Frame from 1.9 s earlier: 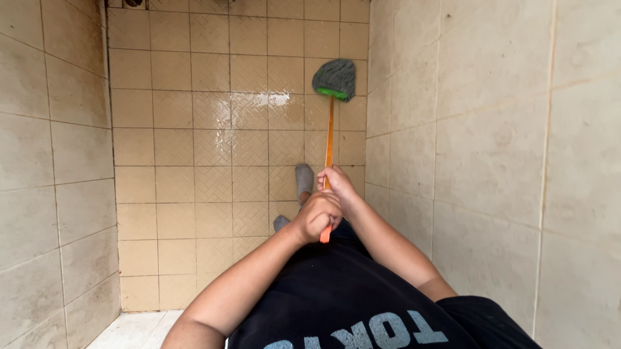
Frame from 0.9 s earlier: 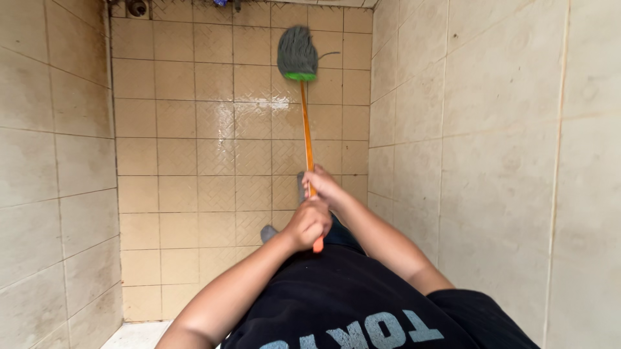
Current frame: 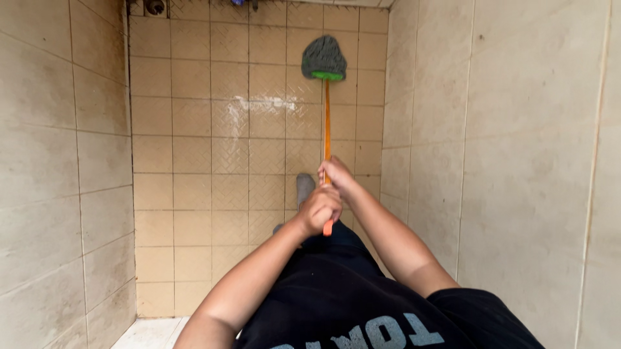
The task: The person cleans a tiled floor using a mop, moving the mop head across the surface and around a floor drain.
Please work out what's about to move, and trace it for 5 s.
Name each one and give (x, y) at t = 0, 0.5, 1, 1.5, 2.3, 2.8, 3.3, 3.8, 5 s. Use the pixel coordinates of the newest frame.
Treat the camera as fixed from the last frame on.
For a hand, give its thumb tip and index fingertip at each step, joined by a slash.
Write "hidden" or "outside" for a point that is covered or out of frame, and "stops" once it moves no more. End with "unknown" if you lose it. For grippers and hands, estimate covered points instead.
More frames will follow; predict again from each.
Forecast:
string mop with orange handle and grey-green head: (327, 121) (332, 51) (303, 160) (286, 206) (306, 53) (280, 118) (245, 200) (260, 111) (212, 205)
left hand: (332, 210)/(331, 217) (343, 123)/(341, 134) (312, 266)/(310, 269) (288, 314)/(286, 318) (322, 138)/(320, 145) (285, 211)/(283, 217) (244, 304)/(243, 309) (269, 208)/(268, 214) (201, 305)/(197, 311)
right hand: (321, 166)/(323, 165) (328, 102)/(328, 105) (301, 203)/(301, 202) (286, 237)/(287, 236) (308, 109)/(309, 109) (282, 165)/(290, 143) (255, 221)/(268, 203) (270, 156)/(279, 139) (223, 230)/(231, 212)

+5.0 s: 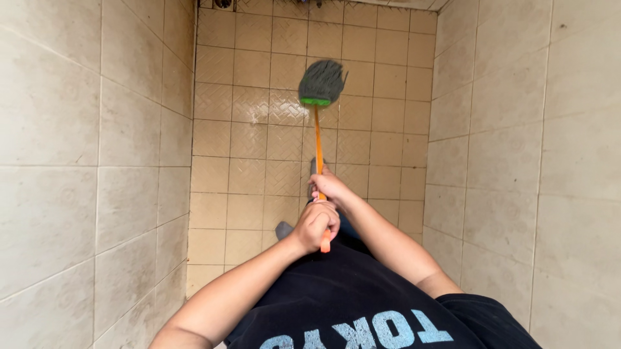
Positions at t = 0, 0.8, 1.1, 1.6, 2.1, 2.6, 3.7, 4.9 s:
string mop with orange handle and grey-green head: (318, 145) (324, 72) (328, 24) (307, 56) (273, 142) (274, 104) (281, 84) (267, 49)
left hand: (332, 222)/(324, 231) (329, 134)/(328, 129) (313, 95)/(319, 99) (304, 109)/(311, 131) (272, 197)/(281, 208) (277, 165)/(283, 170) (270, 161)/(283, 177) (273, 119)/(285, 125)
right hand: (312, 181)/(315, 167) (324, 122)/(330, 101) (331, 69)/(334, 51) (302, 113)/(315, 95) (273, 186)/(281, 169) (276, 154)/(284, 138) (275, 147)/(292, 123) (271, 104)/(281, 85)

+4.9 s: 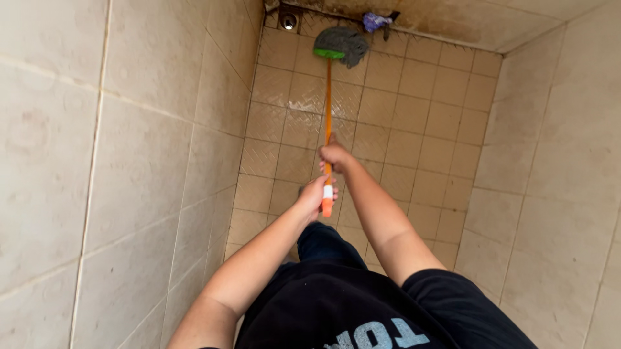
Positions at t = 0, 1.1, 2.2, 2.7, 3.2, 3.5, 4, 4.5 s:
string mop with orange handle and grey-green head: (329, 103) (292, 177) (294, 100) (295, 116) (261, 192) (239, 202) (252, 148) (266, 134)
left hand: (325, 175)/(335, 181) (286, 238)/(290, 253) (297, 190)/(304, 187) (289, 196)/(295, 205) (247, 258)/(252, 274) (235, 272)/(235, 285) (253, 244)/(261, 237) (252, 256)/(263, 248)
right hand: (321, 154)/(333, 133) (282, 223)/(301, 197) (295, 147)/(306, 126) (291, 170)/(306, 147) (258, 234)/(276, 208) (241, 243)/(258, 217) (258, 201)/(269, 175) (267, 190)/(282, 162)

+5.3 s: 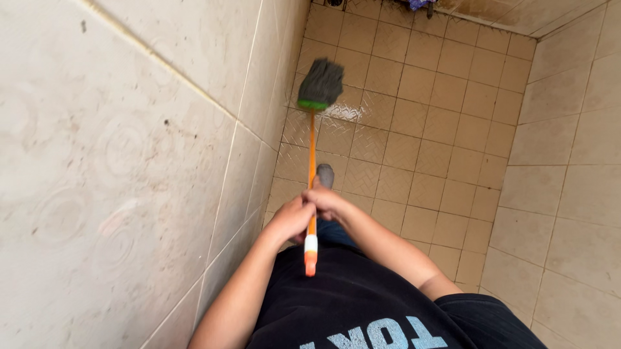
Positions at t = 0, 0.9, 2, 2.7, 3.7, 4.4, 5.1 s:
string mop with orange handle and grey-green head: (312, 153) (313, 154) (317, 162) (331, 135) (370, 163) (373, 163) (406, 110)
left hand: (312, 203)/(313, 206) (320, 221)/(306, 210) (307, 225)/(311, 236) (343, 207)/(344, 211) (385, 245)/(385, 246) (400, 246)/(397, 249) (455, 213)/(450, 204)
right hand: (302, 196)/(314, 177) (300, 202)/(313, 182) (307, 190)/(308, 184) (330, 176)/(335, 163) (362, 185)/(363, 195) (366, 185)/(366, 191) (393, 141)/(393, 148)

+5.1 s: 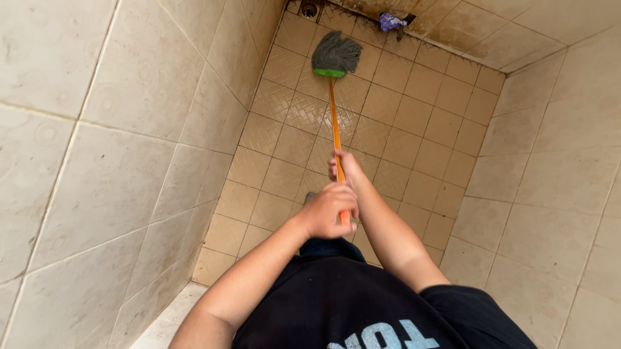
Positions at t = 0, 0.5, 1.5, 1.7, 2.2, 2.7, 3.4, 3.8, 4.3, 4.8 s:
string mop with orange handle and grey-green head: (335, 118) (317, 211) (377, 105) (376, 111) (355, 203) (357, 210) (415, 111) (418, 146) (377, 246) (411, 193)
left hand: (352, 227)/(350, 217) (313, 346)/(306, 328) (406, 190)/(402, 173) (406, 215)/(401, 192) (358, 326)/(357, 318) (364, 332)/(355, 315) (446, 207)/(442, 183) (450, 266)/(447, 252) outside (437, 314)/(430, 300)
right hand: (335, 150)/(334, 156) (318, 224)/(315, 230) (368, 129)/(365, 135) (368, 137)/(368, 147) (350, 216)/(347, 223) (343, 223)/(346, 228) (392, 137)/(392, 144) (399, 173)/(401, 183) (362, 250)/(365, 256) (388, 211)/(392, 217)

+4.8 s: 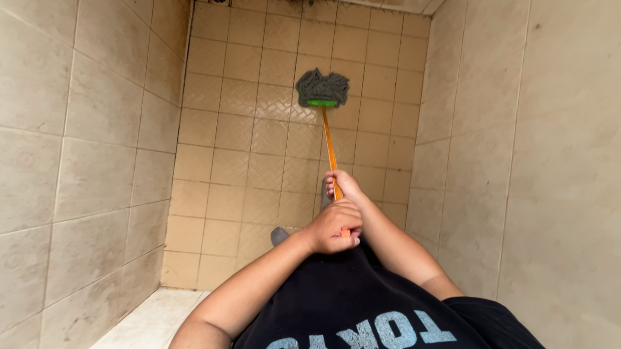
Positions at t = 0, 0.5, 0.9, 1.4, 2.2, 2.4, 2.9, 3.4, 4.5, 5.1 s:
string mop with orange handle and grey-green head: (330, 143) (364, 76) (359, 113) (348, 185) (379, 56) (380, 57) (378, 121) (382, 177) (408, 64) (419, 172)
left hand: (354, 244)/(347, 234) (403, 159)/(395, 140) (386, 214)/(391, 204) (389, 288)/(397, 287) (399, 127)/(404, 116) (400, 138)/(399, 124) (394, 221)/(392, 208) (410, 267)/(417, 270) (433, 183)/(435, 166) (472, 271)/(474, 253)
right hand: (328, 172)/(332, 177) (358, 114)/(361, 120) (356, 147)/(358, 157) (347, 199)/(347, 205) (370, 104)/(366, 111) (371, 107)/(366, 112) (369, 165)/(364, 169) (370, 204)/(368, 209) (414, 103)/(411, 108) (417, 209)/(406, 205)

